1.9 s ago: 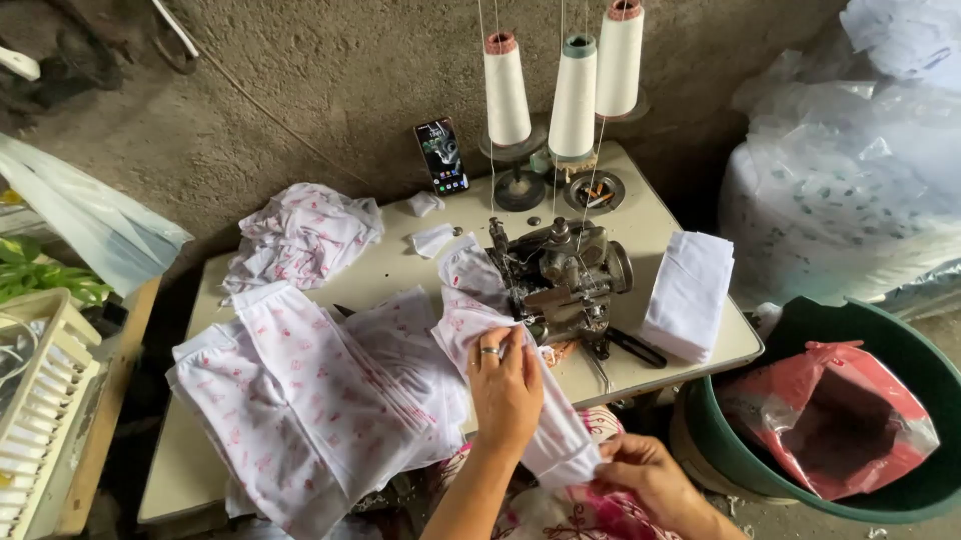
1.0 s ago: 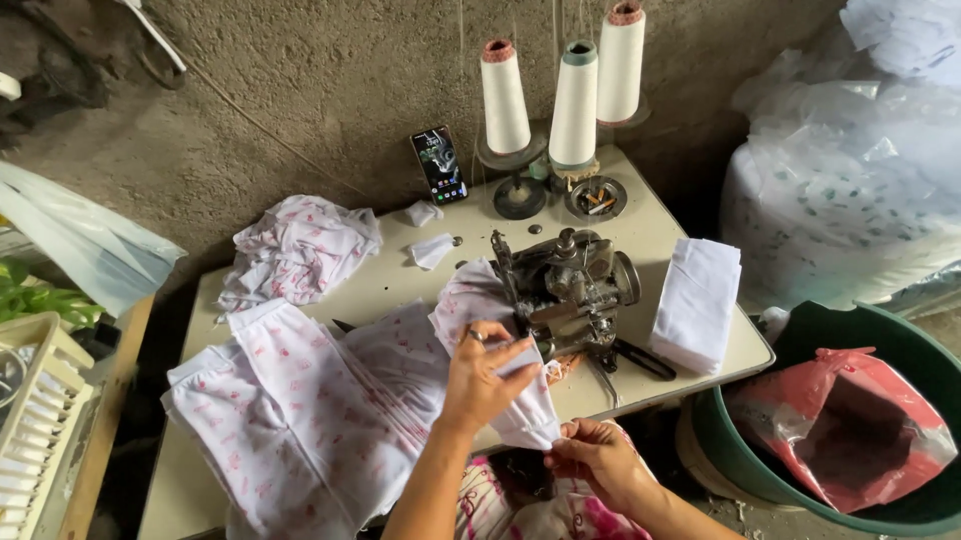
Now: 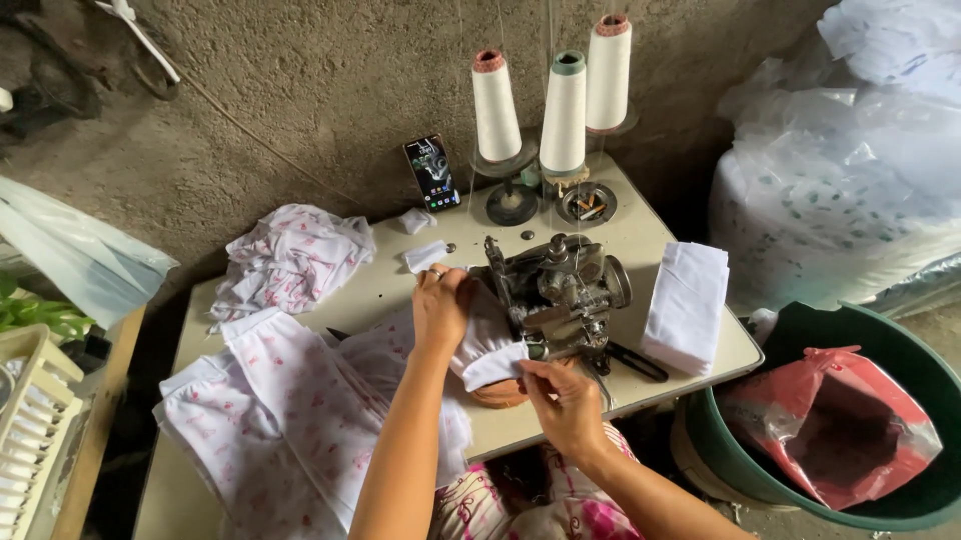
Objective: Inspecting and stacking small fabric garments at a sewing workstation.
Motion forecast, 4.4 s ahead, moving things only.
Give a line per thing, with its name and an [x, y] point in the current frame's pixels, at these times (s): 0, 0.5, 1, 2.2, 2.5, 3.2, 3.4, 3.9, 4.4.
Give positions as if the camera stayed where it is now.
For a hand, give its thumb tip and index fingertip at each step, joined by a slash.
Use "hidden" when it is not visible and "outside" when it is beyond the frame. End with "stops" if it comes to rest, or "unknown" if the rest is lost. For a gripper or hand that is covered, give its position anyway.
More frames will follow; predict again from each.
small white pants with pink print: [486, 342] [474, 321] [450, 372] [534, 479] [539, 517] outside [388, 522] outside outside
left hand: [465, 279]/[465, 287] [434, 269]/[436, 280] [408, 361]/[399, 351] outside outside [554, 391]/[539, 337] outside/[272, 536] outside outside
right hand: [527, 383]/[519, 366] [518, 369]/[523, 342] [519, 382]/[529, 370] [632, 378]/[622, 385] [701, 529]/outside [525, 527]/outside [462, 471]/[431, 452] [384, 380]/[381, 322] [219, 328]/[193, 304]

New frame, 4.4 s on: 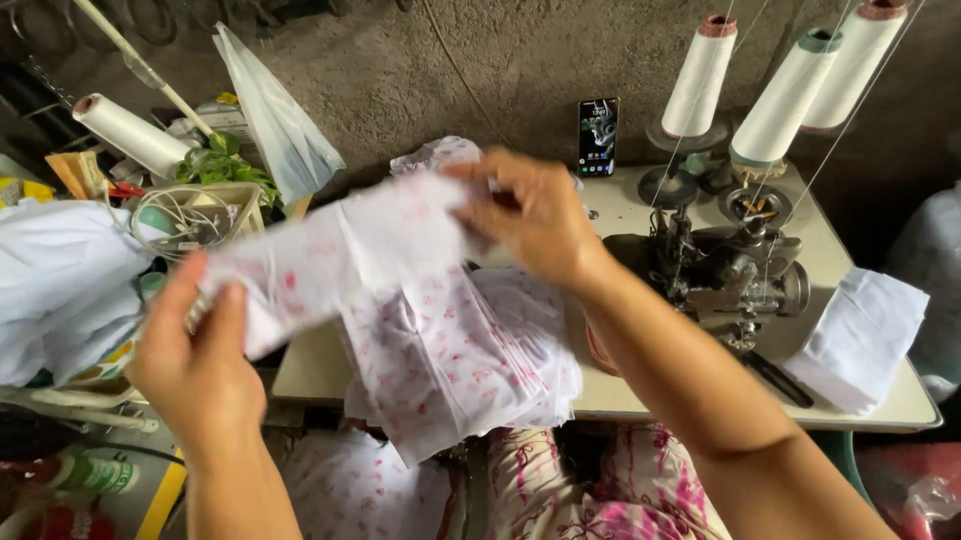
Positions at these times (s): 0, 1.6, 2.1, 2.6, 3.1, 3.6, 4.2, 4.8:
small white pants with pink print: [345, 255] [617, 418] stops
small white pants with pink print: hidden [477, 171] [617, 275] [738, 514] [711, 448] [775, 486] [740, 452] [677, 402]
left hand: [237, 288]/[198, 264] [464, 113]/[464, 115] [578, 99]/[582, 77] [792, 504]/[757, 344] [691, 385]/[681, 393] outside/[704, 530] [829, 374]/[785, 359] [719, 324]/[730, 302]
right hand: [463, 210]/[446, 183] [902, 405]/[794, 355] [657, 350]/[679, 269] [732, 409]/[715, 400] [768, 416]/[744, 397] [859, 369]/[819, 350] [778, 343]/[774, 348] [728, 417]/[722, 399]

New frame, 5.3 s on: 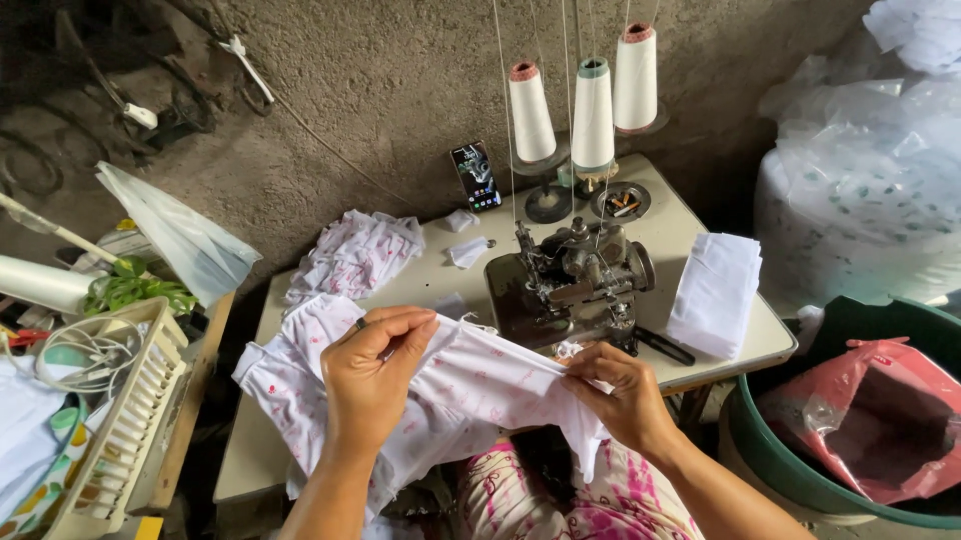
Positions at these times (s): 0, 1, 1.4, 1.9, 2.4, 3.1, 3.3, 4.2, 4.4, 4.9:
small white pants with pink print: [480, 387] [556, 427] [569, 415] [562, 410] [552, 391] [545, 368] [545, 361] [538, 358] [543, 360] [532, 329]
left hand: [433, 332]/[431, 318] [540, 351]/[541, 321] [548, 346]/[549, 315] [556, 337]/[554, 319] [557, 337]/[552, 319] [563, 344]/[522, 294] [559, 332]/[517, 281] [515, 403]/[532, 387] [530, 422]/[528, 422] [593, 415]/[586, 413]
right hand: [566, 383]/[558, 375] [580, 484]/[581, 481] [599, 459]/[598, 461] [585, 447]/[593, 454] [575, 407]/[584, 425] [569, 359]/[571, 380] [573, 367]/[586, 387] [600, 433]/[594, 421] [624, 441]/[621, 441] [607, 418]/[604, 407]

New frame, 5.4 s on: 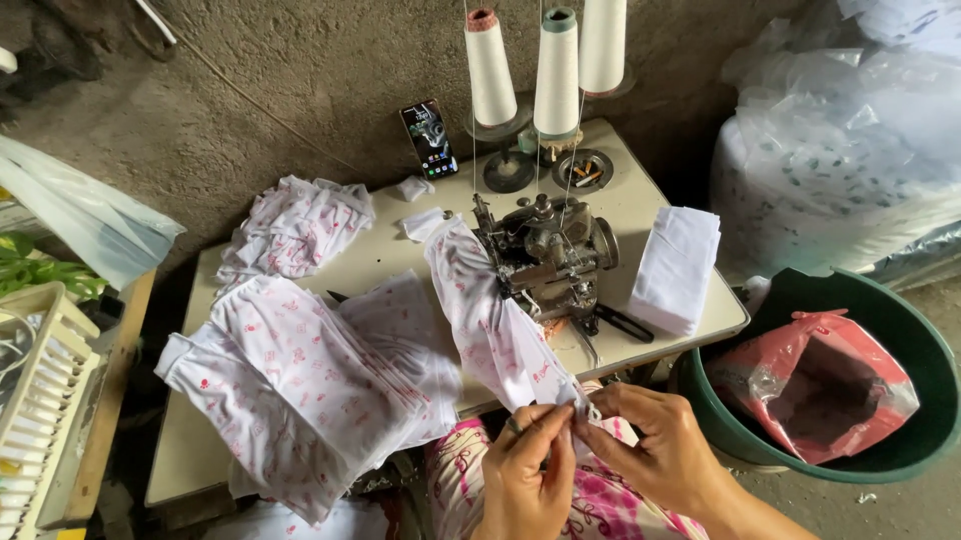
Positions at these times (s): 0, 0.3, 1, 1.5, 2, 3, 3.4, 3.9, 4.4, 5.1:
small white pants with pink print: [493, 327] [499, 326] [492, 333] [494, 342] [508, 346] [481, 315] [476, 309] [481, 308] [476, 300] [451, 333]
left hand: [566, 429]/[571, 398] [571, 395]/[598, 429] [445, 318]/[409, 314] [453, 342]/[432, 335] [521, 329]/[504, 309] [526, 341]/[517, 320] [525, 342]/[515, 318] [482, 287]/[470, 265] [453, 243]/[455, 248] [413, 339]/[411, 334]
right hand: [579, 427]/[576, 418] [591, 404]/[607, 405] [565, 432]/[569, 429] [561, 440]/[566, 438] [611, 443]/[609, 438] [535, 418]/[541, 420] [530, 403]/[525, 380] [527, 364]/[525, 353] [519, 338]/[511, 315] [515, 346]/[519, 335]

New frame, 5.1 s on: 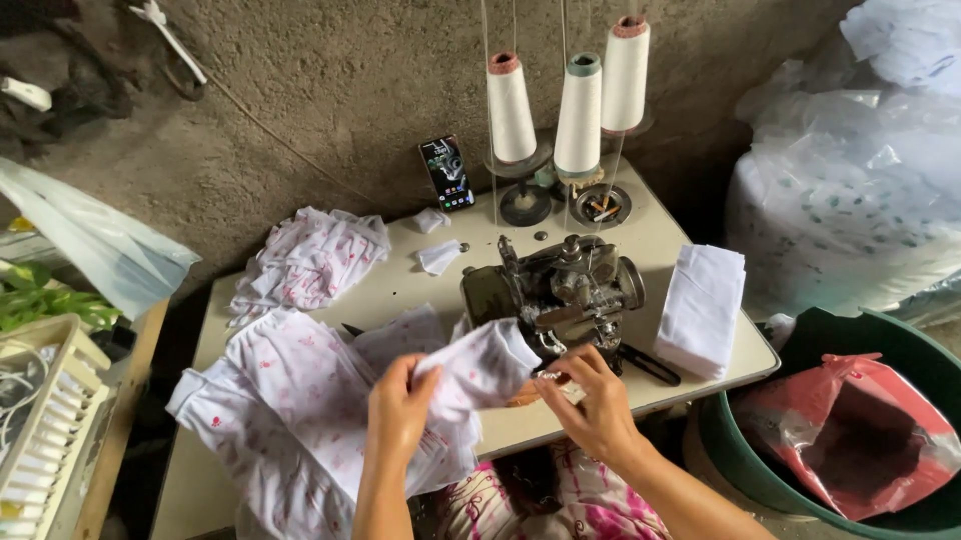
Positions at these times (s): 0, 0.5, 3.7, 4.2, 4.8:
small white pants with pink print: [473, 368] [557, 433] outside [197, 439] [272, 421]
left hand: [436, 374]/[432, 368] [574, 466]/[557, 483] [161, 508]/[169, 499] [212, 536]/[225, 533] [339, 329]/[337, 323]
right hand: [540, 384]/[543, 371] [570, 359]/[580, 369] [344, 360]/[334, 337] [354, 394]/[343, 378] [498, 528]/[482, 491]

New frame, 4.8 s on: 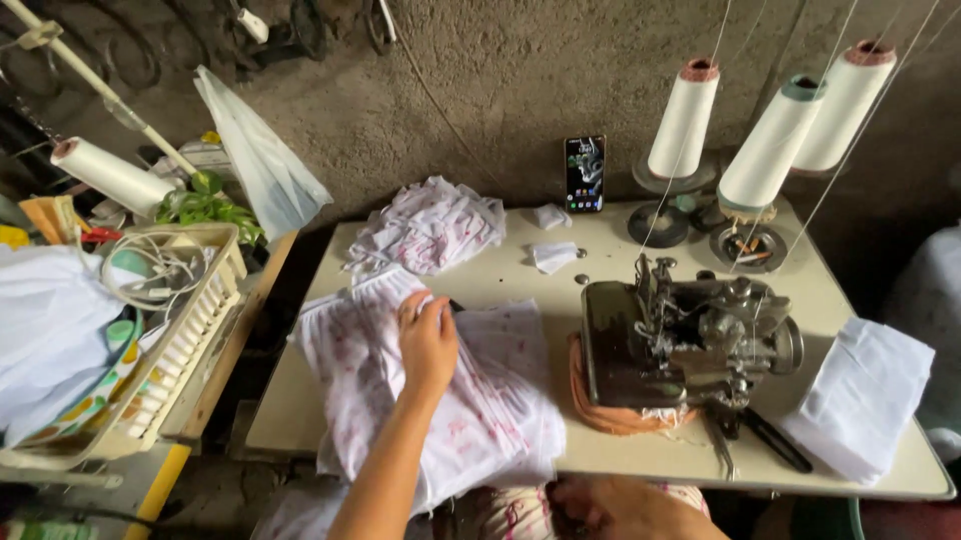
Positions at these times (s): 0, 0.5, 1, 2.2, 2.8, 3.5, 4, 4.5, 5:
small white pants with pink print: [393, 382] outside stops
small white pants with pink print: hidden [436, 223] [442, 209] [709, 513] outside [608, 493] [583, 462] [639, 488] [661, 496]
left hand: [443, 305]/[444, 299] [468, 237]/[459, 234] [402, 138]/[406, 122] outside [741, 467]/[702, 454] [620, 428]/[625, 417] [598, 378]/[599, 369] [632, 374]/[632, 378] [632, 408]/[655, 370]

